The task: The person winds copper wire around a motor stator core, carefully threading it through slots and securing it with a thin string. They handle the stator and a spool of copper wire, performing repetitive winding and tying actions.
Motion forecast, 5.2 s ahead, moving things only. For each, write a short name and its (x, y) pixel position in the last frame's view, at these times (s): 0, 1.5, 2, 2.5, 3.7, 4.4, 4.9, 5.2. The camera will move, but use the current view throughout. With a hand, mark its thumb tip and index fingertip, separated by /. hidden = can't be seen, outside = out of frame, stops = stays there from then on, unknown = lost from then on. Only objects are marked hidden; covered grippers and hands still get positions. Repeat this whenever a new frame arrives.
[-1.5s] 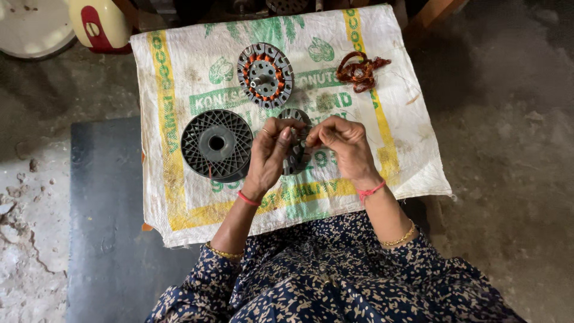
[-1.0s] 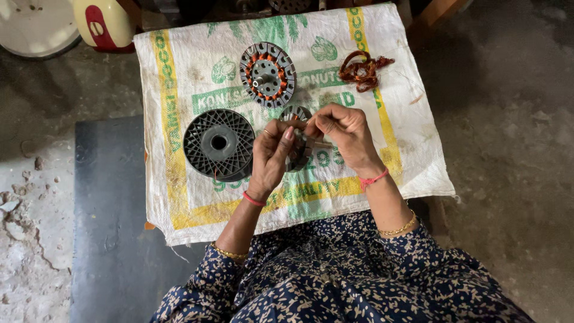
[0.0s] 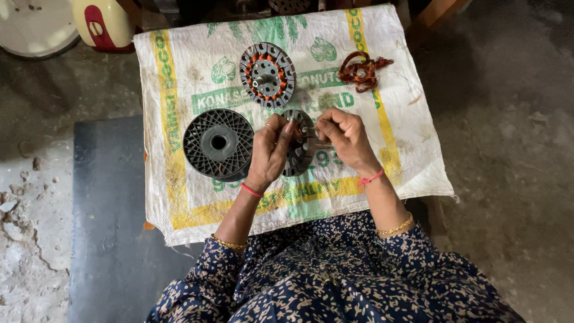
left hand: (291, 125)/(291, 133) (264, 118)/(268, 128) (270, 123)/(273, 133) (254, 120)/(259, 130) (288, 127)/(289, 137) (292, 139)/(293, 144) (291, 129)/(297, 133) (271, 107)/(275, 117)
right hand: (318, 123)/(319, 132) (313, 126)/(312, 135) (322, 123)/(314, 127) (319, 134)/(319, 129) (326, 136)/(325, 141) (312, 160)/(328, 156) (327, 137)/(330, 141) (320, 125)/(320, 132)

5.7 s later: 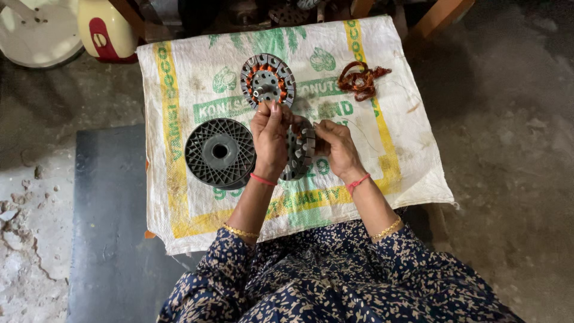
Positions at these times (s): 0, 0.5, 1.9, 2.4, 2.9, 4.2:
left hand: (277, 103)/(281, 114) (265, 137)/(269, 146) (300, 130)/(296, 139) (303, 135)/(295, 144) (296, 137)/(290, 145) (278, 124)/(286, 135)
right hand: (318, 126)/(315, 135) (328, 128)/(328, 135) (320, 131)/(318, 140) (325, 147)/(324, 149) (317, 146)/(317, 153) (315, 138)/(313, 144)

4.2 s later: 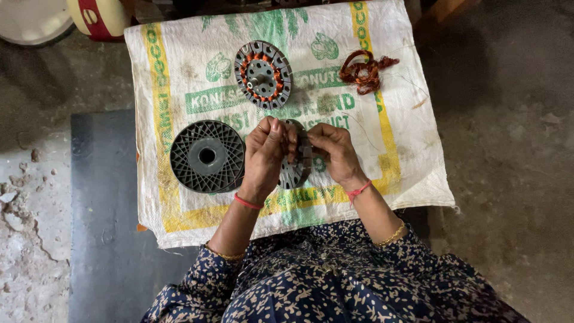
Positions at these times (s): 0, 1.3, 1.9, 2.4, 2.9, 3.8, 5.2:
left hand: (274, 123)/(282, 134) (291, 193)/(272, 186) (305, 170)/(304, 133) (304, 171)/(298, 137) (297, 161)/(292, 139) (269, 133)/(262, 143) (291, 152)/(291, 157)
right hand: (313, 137)/(311, 143) (283, 179)/(284, 168) (322, 157)/(314, 163) (324, 151)/(318, 158) (322, 146)/(316, 153) (308, 131)/(306, 140) (313, 161)/(308, 163)

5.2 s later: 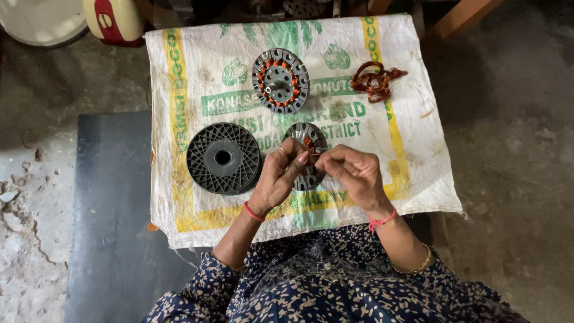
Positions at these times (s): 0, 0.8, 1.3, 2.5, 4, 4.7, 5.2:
black spool of copper wire: (223, 158) (223, 158) (223, 158) (223, 158) (223, 158) (223, 158) (210, 172)
left hand: (306, 154)/(306, 159) (296, 141)/(298, 146) (292, 137)/(292, 143) (278, 174)/(273, 172) (236, 121)/(215, 126) (210, 182)/(217, 182) (177, 177)/(186, 176)
right hand: (328, 163)/(323, 165) (336, 146)/(331, 150) (334, 145)/(329, 153) (344, 133)/(342, 135) (291, 156)/(301, 163) stops

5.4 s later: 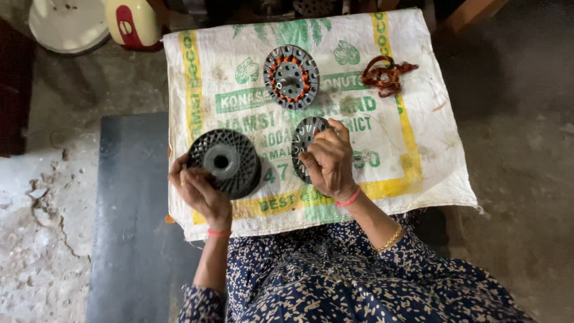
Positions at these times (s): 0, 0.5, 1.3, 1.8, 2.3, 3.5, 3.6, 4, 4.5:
black spool of copper wire: (224, 163) (244, 127) (244, 127) (244, 127) (244, 127) (235, 130) (229, 128) (239, 131) (265, 132)
left hand: (184, 175)/(202, 172) (192, 149)/(210, 144) (194, 164)/(214, 176) (312, 226)/(304, 232) (296, 233)/(316, 215) (245, 128)/(193, 97) (237, 125)/(184, 96) (241, 131)/(189, 109) (293, 144)/(213, 114)
right hand: (300, 153)/(312, 163) (300, 157)/(312, 164) (301, 154)/(311, 164) (293, 153)/(309, 161) (296, 156)/(309, 163) (376, 120)/(361, 126) (401, 117)/(385, 122) (396, 176)/(401, 111) (294, 145)/(294, 125)

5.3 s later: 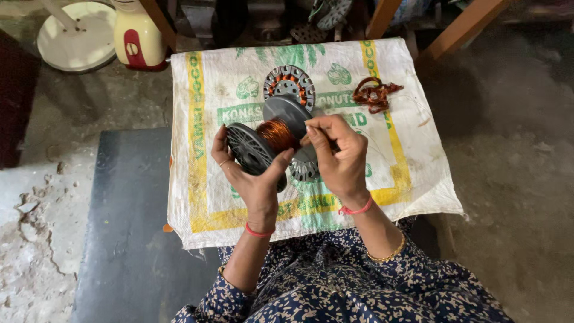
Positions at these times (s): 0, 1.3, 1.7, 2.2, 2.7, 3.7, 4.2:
black spool of copper wire: (271, 141) (264, 141) (269, 147) (276, 146) (270, 152) (235, 155) (247, 151)
left hand: (291, 153)/(224, 127) (241, 147)/(224, 138) (256, 153)/(228, 134) (288, 159)/(233, 133) (279, 164)/(231, 134) (215, 156)/(195, 138) (258, 163)/(199, 132)
right hand: (312, 128)/(311, 126) (351, 158)/(353, 158) (353, 128)/(360, 115) (294, 149)/(290, 144) (278, 145)/(279, 143) (408, 102)/(407, 113) (387, 111)/(393, 94)

